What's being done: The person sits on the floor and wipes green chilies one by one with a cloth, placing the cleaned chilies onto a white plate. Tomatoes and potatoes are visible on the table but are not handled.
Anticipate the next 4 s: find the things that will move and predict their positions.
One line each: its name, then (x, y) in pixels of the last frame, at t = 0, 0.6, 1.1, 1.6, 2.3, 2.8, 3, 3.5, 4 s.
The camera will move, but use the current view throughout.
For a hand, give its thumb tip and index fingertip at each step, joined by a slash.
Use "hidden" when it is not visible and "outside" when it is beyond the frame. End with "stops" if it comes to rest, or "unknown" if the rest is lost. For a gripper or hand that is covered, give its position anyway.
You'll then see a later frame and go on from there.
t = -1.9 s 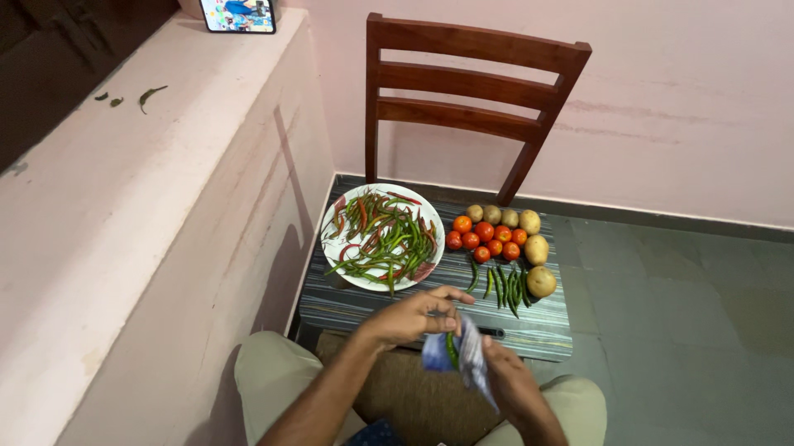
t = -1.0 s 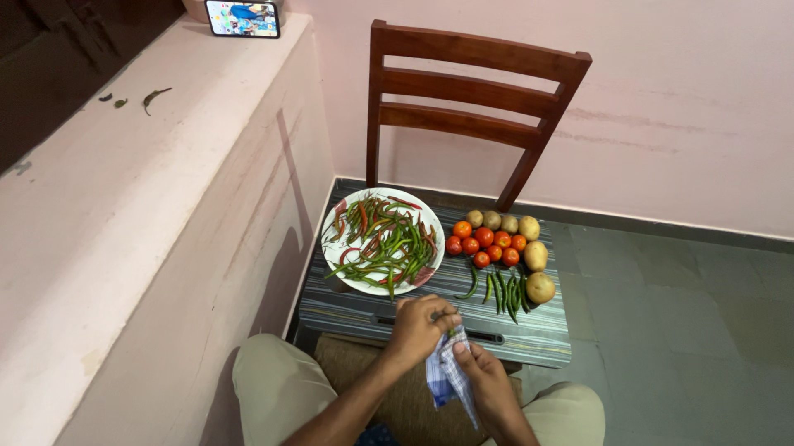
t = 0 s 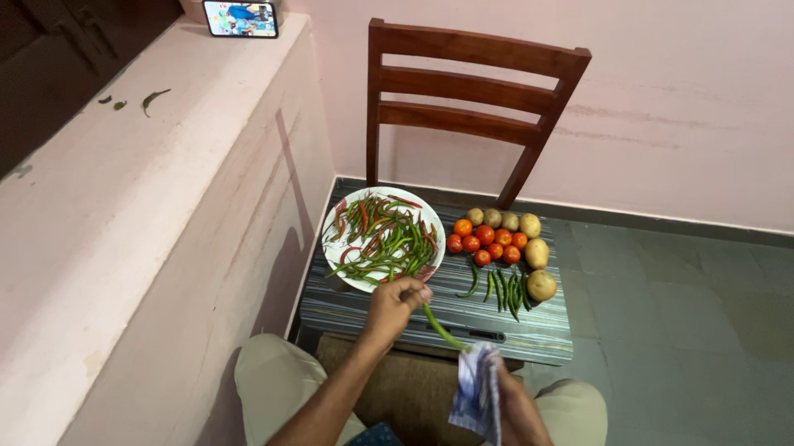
blue and white checked cloth: (476, 390) (456, 368) (457, 376) (454, 386) (459, 393) (478, 360) (463, 368) (455, 359) (451, 372)
curved green chili: (439, 328) hidden hidden (444, 329) (438, 326) (446, 342) (462, 365) (454, 342) (447, 321)
left hand: (429, 293)/(430, 294) (459, 328)/(465, 323) (459, 320)/(459, 318) (442, 301)/(444, 305) (430, 289)/(433, 291) (442, 298)/(448, 306) (467, 329)/(468, 325) (447, 323)/(451, 319) (444, 306)/(440, 311)
right hand: (497, 365)/(470, 364) (468, 346)/(454, 344) (461, 350)/(448, 356) (458, 361)/(442, 366) (464, 371)/(447, 373) (498, 346)/(478, 345) (481, 345)/(460, 345) (463, 337)/(447, 340) (456, 352)/(443, 356)

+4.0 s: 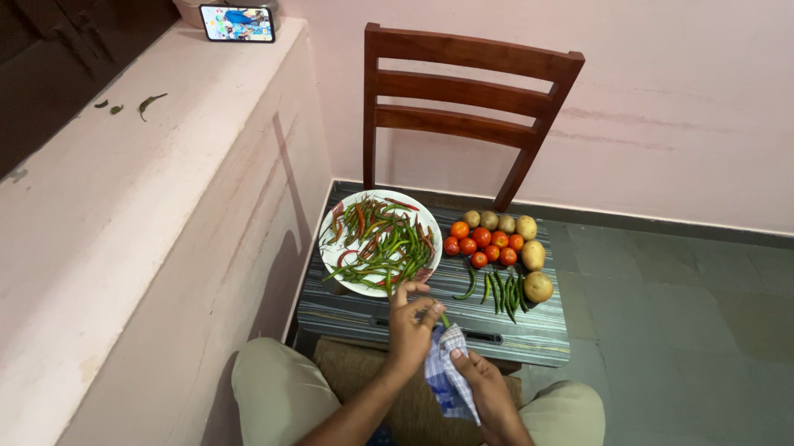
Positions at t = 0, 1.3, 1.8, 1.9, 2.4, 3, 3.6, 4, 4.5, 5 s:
blue and white checked cloth: (449, 373) (456, 356) (451, 360) (451, 362) (443, 376) (469, 380) (453, 365) (458, 355) (456, 365) (456, 380)
curved green chili: (445, 322) hidden (435, 384) (440, 385) (439, 320) (422, 322) (448, 370) (449, 356) (450, 339) (451, 324)
left hand: (442, 307)/(438, 312) (457, 321)/(464, 322) (448, 316)/(451, 312) (446, 310)/(449, 308) (426, 291)/(432, 296) (409, 274)/(416, 278) (458, 309)/(453, 310) (457, 312)/(456, 313) (453, 317)/(459, 313) (439, 302)/(442, 302)
right hand: (455, 353)/(441, 357) (471, 345)/(454, 339) (459, 344)/(446, 343) (458, 345)/(445, 346) (452, 359)/(437, 360) (492, 363)/(466, 361) (462, 341)/(448, 343) (462, 342)/(454, 335) (469, 342)/(451, 345) (469, 360)/(451, 356)

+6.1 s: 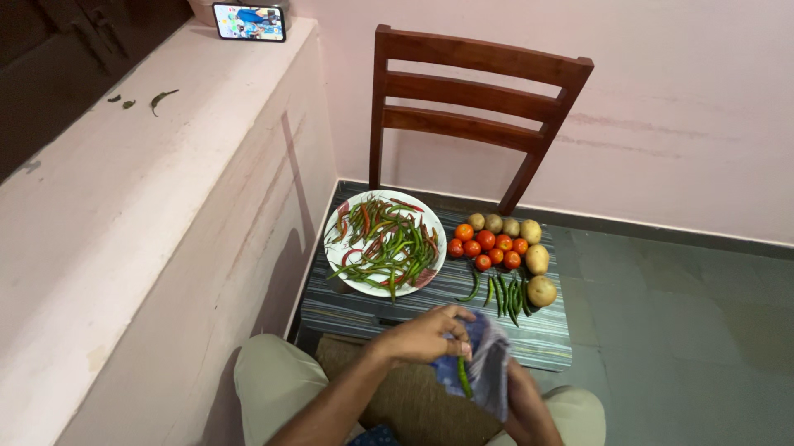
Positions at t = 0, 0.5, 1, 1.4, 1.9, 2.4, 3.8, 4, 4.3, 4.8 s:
blue and white checked cloth: (480, 364) (460, 370) (457, 373) (459, 379) (455, 410) (439, 384) (443, 379) (434, 378) (438, 374) (425, 351)
curved green chili: (464, 375) (471, 389) (456, 330) (449, 324) (409, 289) (440, 323) (470, 277) stops
left hand: (468, 352)/(465, 356) (467, 334)/(466, 334) (459, 306)/(453, 312) (441, 293)/(442, 298) (407, 275)/(407, 283) (443, 308)/(440, 315) (424, 364)/(424, 354) (417, 362)/(417, 352) (421, 358)/(422, 348) (412, 319)/(413, 322)
right hand: (503, 352)/(476, 349) (476, 351)/(458, 353) (473, 358)/(454, 358) (475, 359)/(454, 362) (466, 376)/(471, 385) (438, 343)/(436, 335) (470, 285)/(477, 285) (468, 281)/(474, 284) (465, 275)/(474, 281) (426, 332)/(419, 318)

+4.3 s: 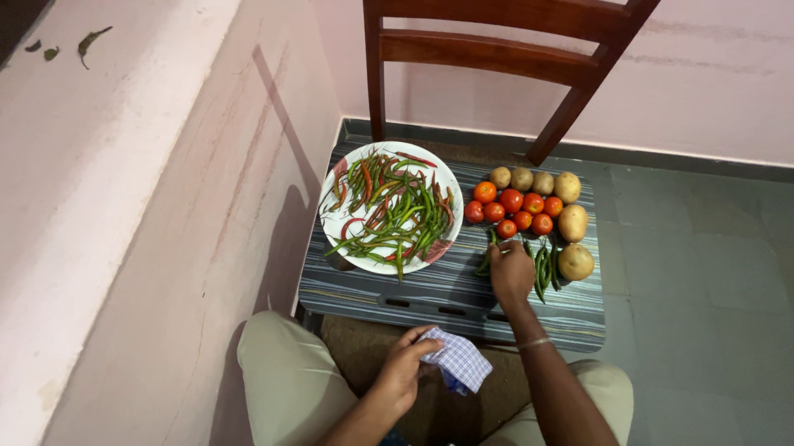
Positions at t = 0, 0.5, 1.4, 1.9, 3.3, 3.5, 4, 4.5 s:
blue and white checked cloth: (457, 359) (442, 338) (472, 356) (469, 361) (462, 344) (480, 349) (467, 365) (474, 376)
left hand: (437, 343)/(439, 329) (428, 302)/(429, 303) (399, 234)/(396, 229) (402, 224)/(397, 219) (478, 317)/(470, 306) (479, 313)/(477, 309) (463, 322)/(463, 326) (472, 325)/(468, 329)
right hand: (490, 245)/(500, 251) (443, 320)/(436, 300) (523, 338)/(480, 335) (520, 339)/(477, 336) (494, 315)/(469, 309) (495, 325)/(471, 321) (477, 335)/(460, 335) (489, 349)/(467, 350)

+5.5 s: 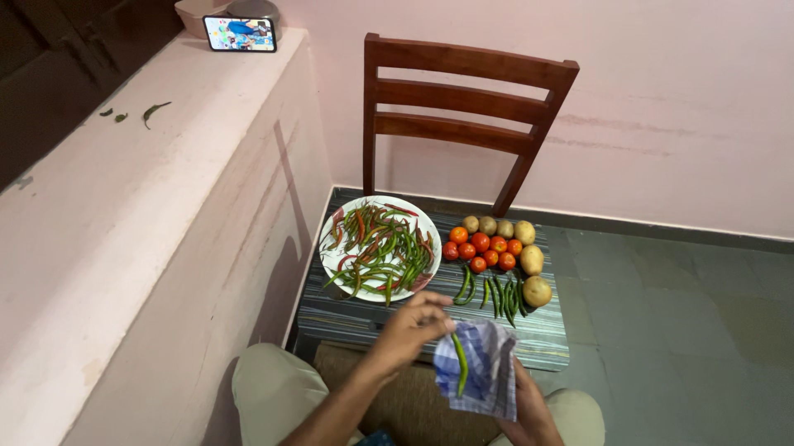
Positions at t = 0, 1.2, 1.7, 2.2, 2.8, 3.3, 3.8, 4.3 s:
blue and white checked cloth: (479, 368) (453, 395) (482, 389) (453, 394) (452, 399) (451, 403) (462, 383) (456, 382)
long green chili: (462, 363) (450, 340) (444, 350) (447, 348) (451, 346) (443, 343) (450, 365) hidden
left hand: (451, 326)/(447, 334) (439, 319)/(440, 323) (429, 311)/(431, 316) (459, 350)/(462, 347) (449, 327)/(448, 329) (437, 313)/(436, 314) (450, 328)/(451, 329) (457, 353)/(464, 346)
right hand: (508, 354)/(481, 351) (469, 372)/(450, 372) (500, 369)/(477, 365) (473, 367)/(456, 365) (466, 375)/(447, 373) (465, 380)/(447, 383) (493, 363)/(468, 358) (471, 361)/(455, 360)

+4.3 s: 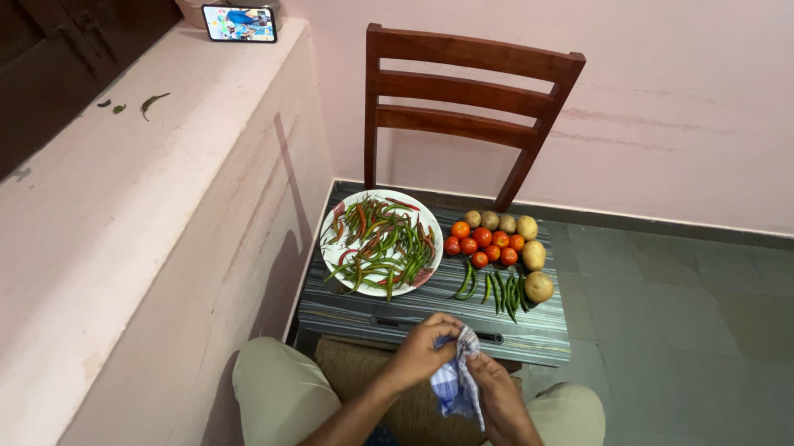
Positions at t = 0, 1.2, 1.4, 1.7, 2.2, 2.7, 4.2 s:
blue and white checked cloth: (457, 378) (474, 381) (465, 378) (455, 384) (444, 387) (445, 395) (449, 395)
long green chili: hidden (434, 344) (450, 369) (446, 363) (439, 354) (432, 345) hidden
left hand: (458, 349)/(465, 342) (430, 306)/(436, 312) (452, 336)/(454, 341) (453, 346)/(457, 345) (439, 338)/(438, 341) (424, 317)/(424, 320) (444, 338)/(445, 336)
right hand: (472, 357)/(455, 356) (499, 364)/(471, 357) (495, 361)/(468, 356) (466, 361)/(448, 357) (453, 369)/(436, 367) (456, 375)/(441, 376) (460, 373)/(445, 377)

